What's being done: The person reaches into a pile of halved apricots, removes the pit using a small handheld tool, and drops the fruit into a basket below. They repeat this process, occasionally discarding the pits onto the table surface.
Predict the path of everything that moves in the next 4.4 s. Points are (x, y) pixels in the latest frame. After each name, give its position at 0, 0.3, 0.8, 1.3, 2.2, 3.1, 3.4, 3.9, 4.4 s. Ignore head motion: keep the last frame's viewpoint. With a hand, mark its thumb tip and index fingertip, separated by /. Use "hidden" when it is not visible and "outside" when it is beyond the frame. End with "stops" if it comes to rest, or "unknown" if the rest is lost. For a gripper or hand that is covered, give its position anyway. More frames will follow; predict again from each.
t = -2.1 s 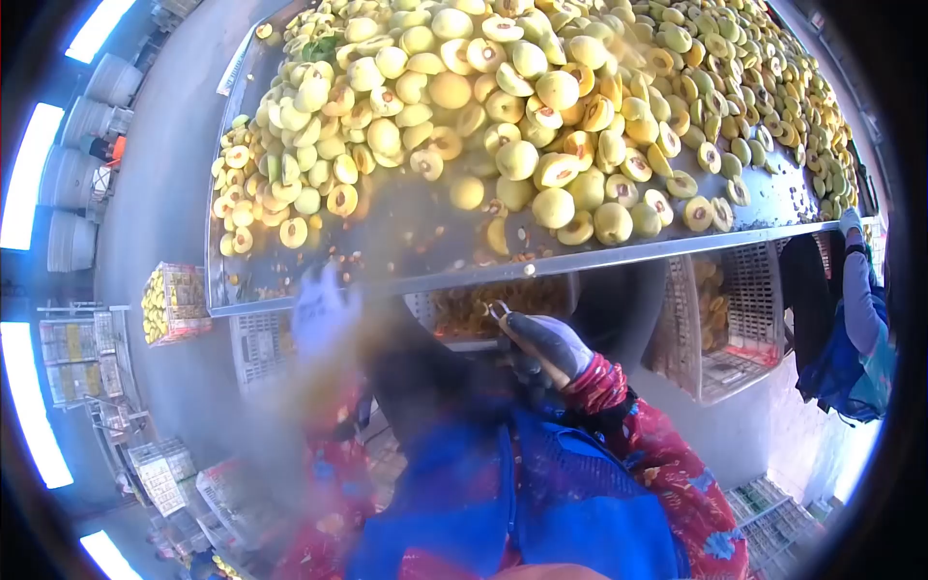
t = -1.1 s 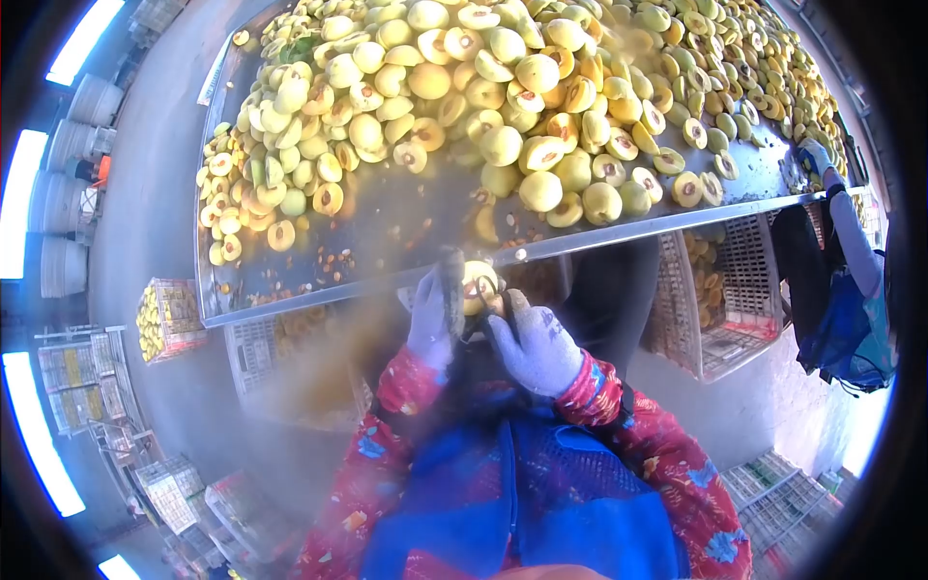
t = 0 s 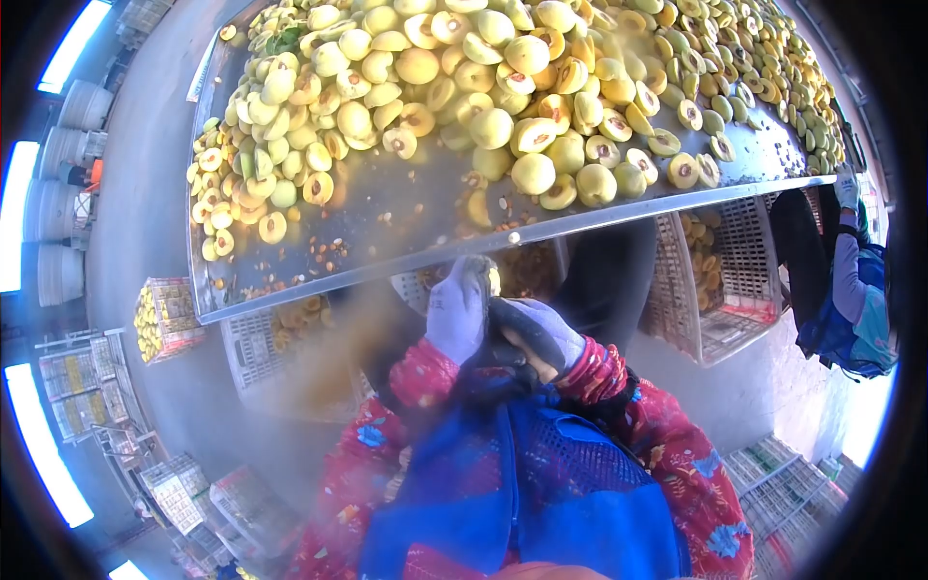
wooden-handled pitting tool: (505, 322) (501, 312) (501, 300) (499, 277) (479, 294) (481, 294) (481, 300) (478, 286) (465, 304)
yellow apricot half: (399, 141) (399, 141) (399, 141) (413, 181) (461, 265) (290, 317) hidden hidden hidden
yellow apricot half: (318, 188) (318, 188) (318, 188) (318, 188) (318, 188) (318, 188) (297, 183) (397, 235) (432, 260)
left hand: (473, 270)/(482, 262) (452, 263)/(485, 262) (312, 241)/(289, 229) (415, 181)/(412, 178) (429, 264)/(445, 249) (296, 310)/(269, 302) (315, 174)/(294, 179) (375, 238)/(386, 224) (452, 273)/(422, 244)
right hand: (496, 316)/(482, 323) (506, 292)/(498, 320) (507, 282)/(477, 295) (505, 287)/(496, 297) (465, 316)/(472, 309) (490, 292)/(477, 317) (485, 297)/(478, 323) (489, 276)/(469, 290) (466, 317)/(464, 324)

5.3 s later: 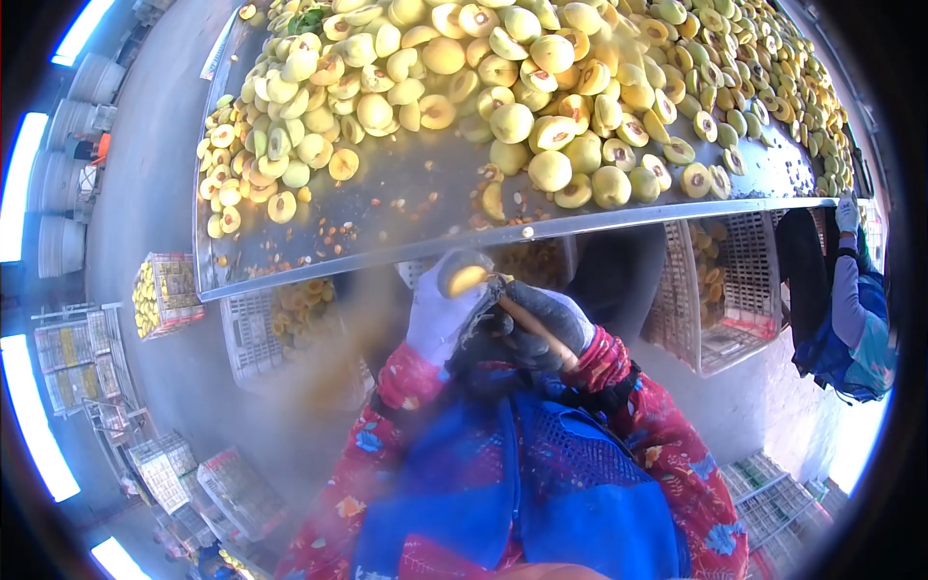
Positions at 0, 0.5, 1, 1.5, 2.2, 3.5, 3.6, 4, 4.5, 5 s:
wooden-handled pitting tool: (519, 312) (507, 287) (502, 303) (501, 330) (502, 294) (466, 283) (468, 285) (477, 290) (498, 307) (512, 295)
yellow apricot half: (465, 278) (458, 291) (474, 293) (482, 288) hidden hidden hidden hidden hidden hidden
yellow apricot half: (344, 164) (344, 164) (344, 164) (344, 164) (347, 160) (441, 261) (451, 266) (470, 266) (486, 268) hidden
left hand: (490, 285)/(486, 264) (461, 284)/(465, 266) (450, 264)/(467, 266) (451, 263)/(473, 264) (360, 162)/(333, 148) (403, 242)/(425, 237) (419, 248)/(440, 246) (451, 271)/(431, 237) (456, 264)/(464, 252) (306, 303)/(284, 298)
right hand: (516, 288)/(505, 314) (502, 315)/(498, 305) (482, 325)/(494, 296) (502, 301)/(491, 331) (503, 288)/(495, 321) (467, 306)/(481, 286) (468, 307)/(482, 293) (474, 308)/(481, 304) (503, 291)/(497, 312) (523, 278)/(494, 290)

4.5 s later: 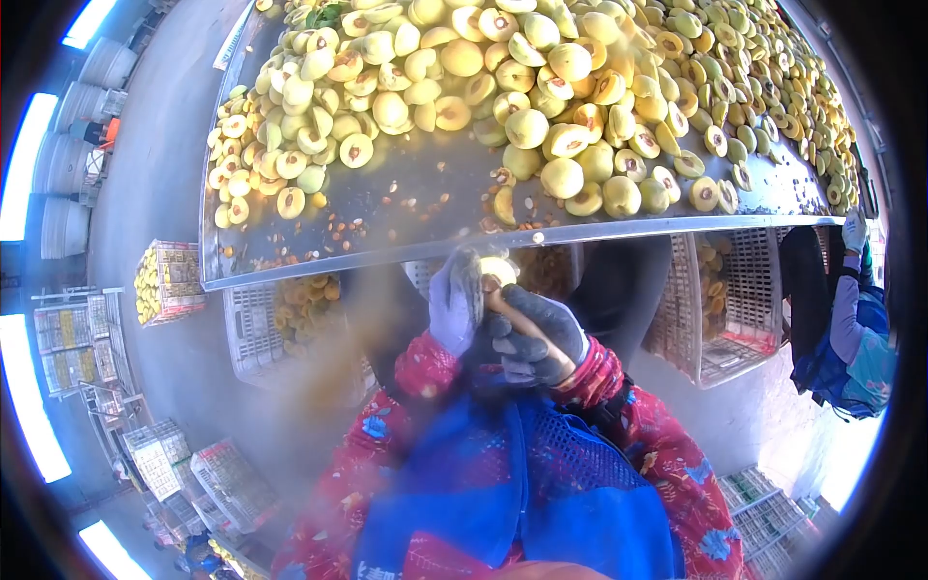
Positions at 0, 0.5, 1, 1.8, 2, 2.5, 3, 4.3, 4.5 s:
wooden-handled pitting tool: (508, 310) (521, 298) (518, 282) (495, 286) (495, 295) (506, 306) (510, 312) (509, 261) (500, 270)
yellow apricot half: (355, 149) (355, 149) (393, 171) (477, 270) (488, 270) (499, 278) (497, 274) hidden hidden
left hand: (467, 266)/(475, 254) (313, 297)/(290, 291) (394, 164)/(373, 151) (458, 256)/(465, 249) (459, 250)/(470, 247) (474, 259)/(483, 256) (466, 258)/(489, 254) (441, 217)/(461, 221) (453, 230)/(475, 237)
right hand: (513, 295)/(507, 315) (532, 282)/(503, 293) (524, 284)/(516, 307) (494, 304)/(501, 290) (493, 313)/(502, 304) (502, 313)/(499, 317) (516, 293)/(502, 319) (513, 282)/(519, 262) (499, 292)/(507, 271)

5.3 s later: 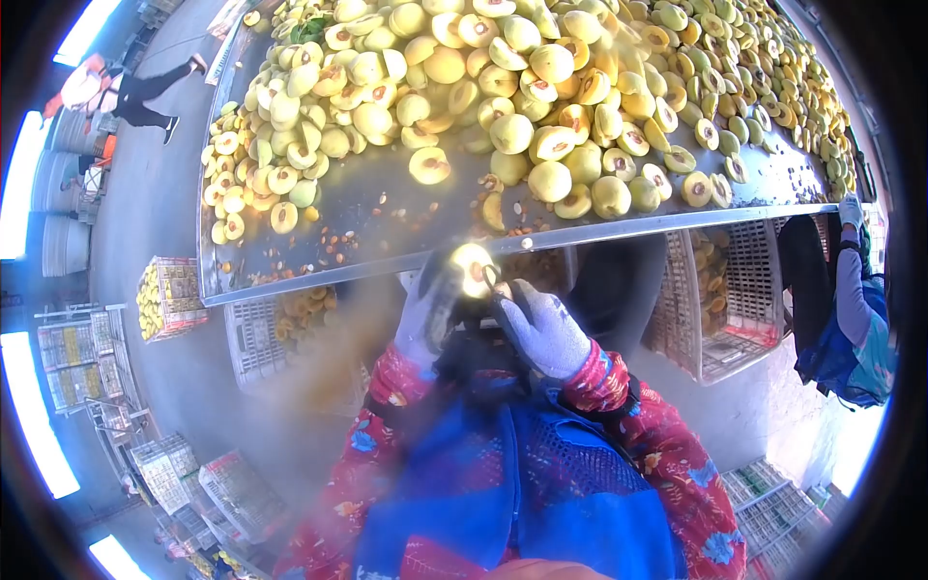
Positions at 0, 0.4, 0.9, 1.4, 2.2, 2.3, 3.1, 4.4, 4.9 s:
wooden-handled pitting tool: (500, 289) (492, 305) (491, 315) (516, 314) (502, 275) (492, 273) (500, 293) hidden (510, 302)
yellow apricot half: (471, 270) (475, 289) (483, 288) (377, 297) hidden hidden hidden hidden hidden
yellow apricot half: (429, 165) (429, 165) (429, 165) (429, 165) (447, 220) (459, 246) (488, 273) (517, 309) (383, 311)
left hand: (455, 271)/(462, 252) (448, 280)/(475, 271) (454, 275)/(466, 270) (360, 281)/(349, 276) (449, 226)/(450, 200) (457, 248)/(464, 223) (472, 266)/(472, 247) (491, 278)/(500, 287) (371, 295)/(361, 272)
right hand: (499, 305)/(500, 299) (495, 329)/(506, 306) (483, 342)/(491, 329) (530, 291)/(508, 328) (502, 291)/(506, 280) (491, 294)/(502, 272) (494, 310)/(508, 305) (487, 324)/(488, 322) (502, 321)/(498, 314)

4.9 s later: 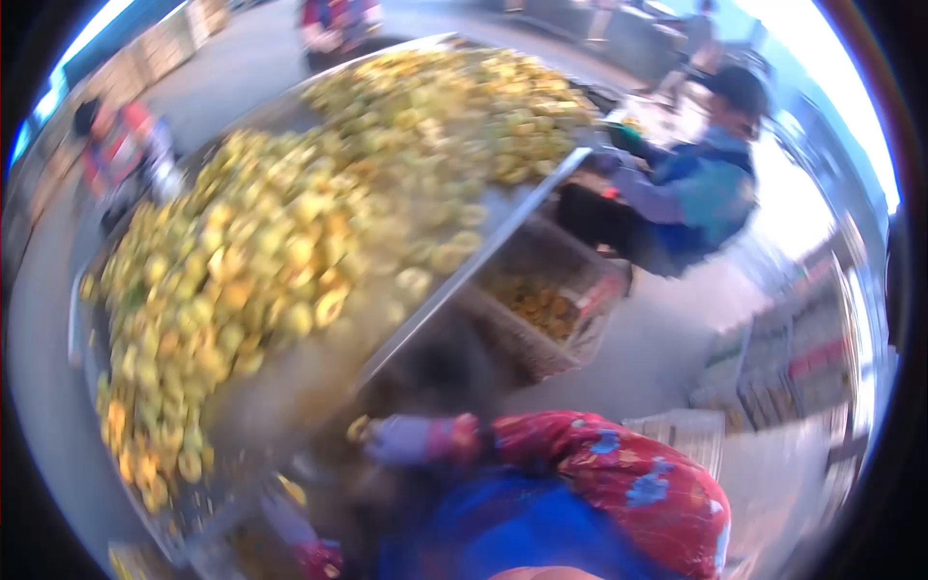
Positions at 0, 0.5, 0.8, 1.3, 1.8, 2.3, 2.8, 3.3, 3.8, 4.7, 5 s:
wooden-handled pitting tool: (362, 431) (353, 436) (357, 423) (337, 397) (320, 396) (327, 390) (369, 402) (339, 388) (339, 395) (338, 432) (338, 433)
yellow-green apricot half: hidden hidden hidden (261, 391) (303, 416) (312, 418) (288, 423) (288, 404) stops
yellow-green apricot half: hidden hidden hidden (266, 384) (307, 408) (318, 407) (334, 385) (309, 413) (315, 418) (322, 424) (326, 422)
left hand: (282, 489)/(265, 476) (197, 430)/(176, 429) (186, 319)/(170, 303) (244, 398)/(254, 388) (287, 417)/(291, 402) (300, 418)/(296, 406) (263, 431)/(269, 416) (311, 418)/(293, 406) (321, 427)/(309, 414) (299, 432)/(309, 419) (307, 429)/(317, 415)
right hand: (365, 445)/(363, 444) (347, 437)/(363, 452) (351, 427)/(366, 440) (337, 422)/(334, 390) (309, 430)/(311, 401) (313, 411)/(316, 396) (349, 360)/(325, 376) (333, 400)/(329, 396) (329, 417)/(330, 406) (340, 444)/(349, 440) (338, 435)/(344, 454)

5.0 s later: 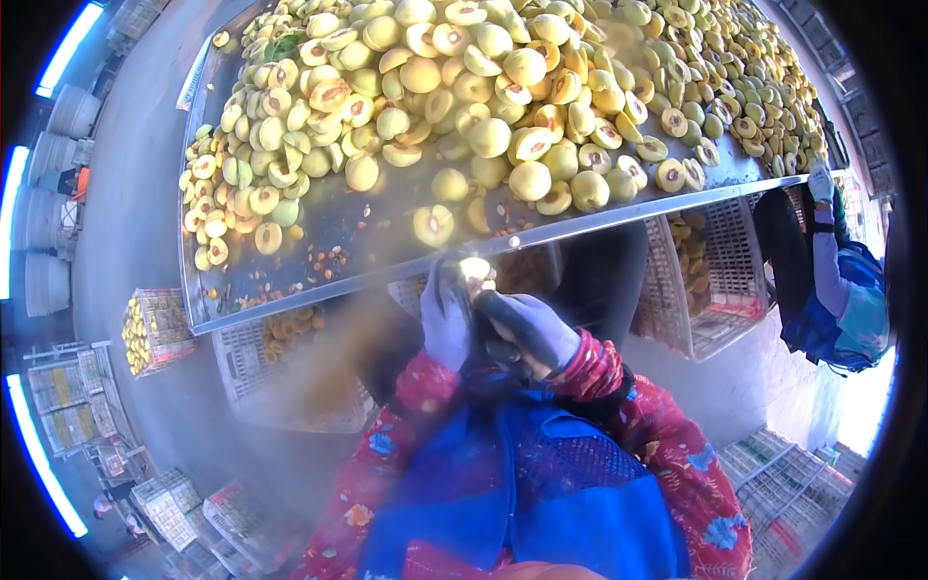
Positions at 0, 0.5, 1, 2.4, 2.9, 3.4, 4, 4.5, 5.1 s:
wooden-handled pitting tool: (489, 297) (513, 305) (509, 298) (507, 308) (505, 319) (483, 264) (492, 279) (484, 298) (503, 312)
yellow-green apricot half: (432, 223) (432, 223) (448, 212) (416, 277) hidden hidden hidden hidden hidden
yellow-green apricot half: (476, 273) (315, 301) hidden hidden hidden hidden hidden hidden hidden
yellow apricot half: (361, 173) (361, 173) (361, 173) (361, 173) (367, 170) (444, 237) (452, 262) (469, 282) (481, 278)
left hand: (449, 271)/(466, 257) (334, 308)/(303, 301) (441, 221)/(425, 192) (386, 263)/(408, 263) (380, 183)/(352, 153) (437, 243)/(440, 226) (433, 255)/(451, 245) (452, 285)/(441, 251) (449, 277)/(464, 267)
right hand: (489, 301)/(479, 323) (519, 287)/(496, 318) (509, 303)/(502, 316) (518, 286)/(490, 295) (509, 302)/(487, 326) (485, 278)/(479, 268) (491, 297)/(498, 275) (485, 315)/(498, 306) (506, 291)/(492, 308)

